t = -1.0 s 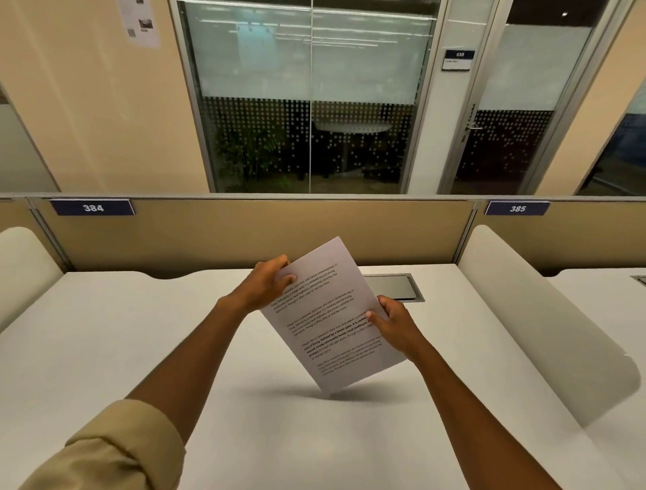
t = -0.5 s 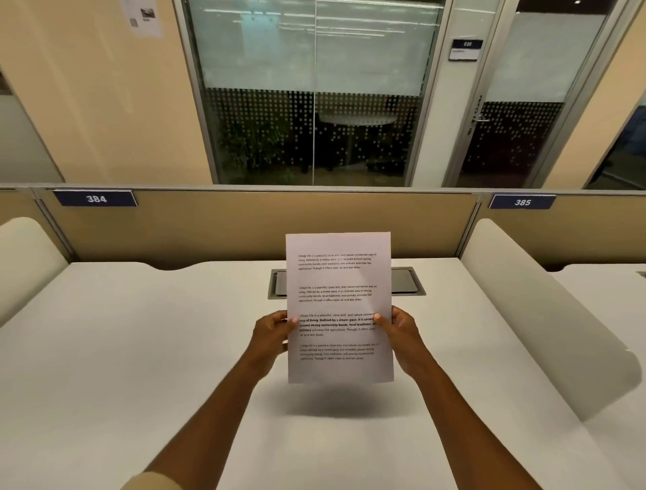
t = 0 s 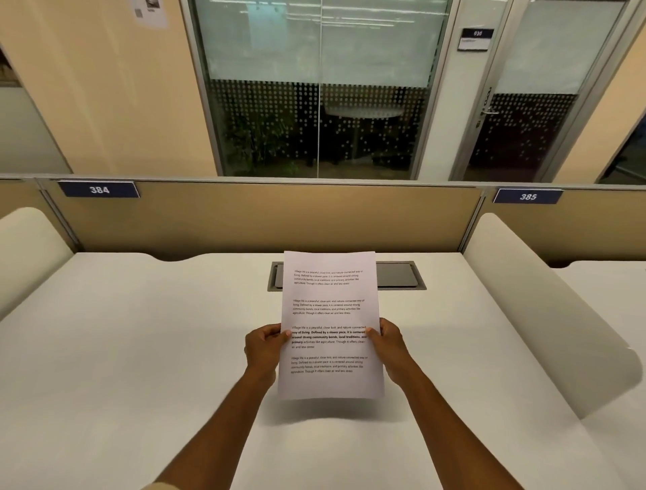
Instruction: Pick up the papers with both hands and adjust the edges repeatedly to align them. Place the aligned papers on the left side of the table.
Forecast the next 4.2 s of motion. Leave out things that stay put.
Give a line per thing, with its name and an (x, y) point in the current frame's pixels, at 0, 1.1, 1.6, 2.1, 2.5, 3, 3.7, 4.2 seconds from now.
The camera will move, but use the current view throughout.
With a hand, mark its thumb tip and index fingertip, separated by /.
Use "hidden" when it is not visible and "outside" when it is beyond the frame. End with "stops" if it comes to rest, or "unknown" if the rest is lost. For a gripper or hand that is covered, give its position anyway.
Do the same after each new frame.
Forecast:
stack of printed white papers: (330, 323) (281, 344) (205, 336) (115, 311) (84, 295) (76, 288) stops
left hand: (289, 335)/(289, 329) (237, 347)/(231, 339) (158, 342)/(156, 335) (71, 313)/(72, 309) (41, 300)/(43, 296) (33, 290)/(35, 286) (27, 292)/(36, 292) (26, 291)/(36, 291)
right hand: (367, 327)/(361, 324) (324, 338)/(317, 335) (243, 330)/(244, 326) (150, 312)/(150, 307) (117, 296)/(116, 294) (107, 290)/(116, 285) (109, 286)/(105, 283) (107, 287)/(105, 283)

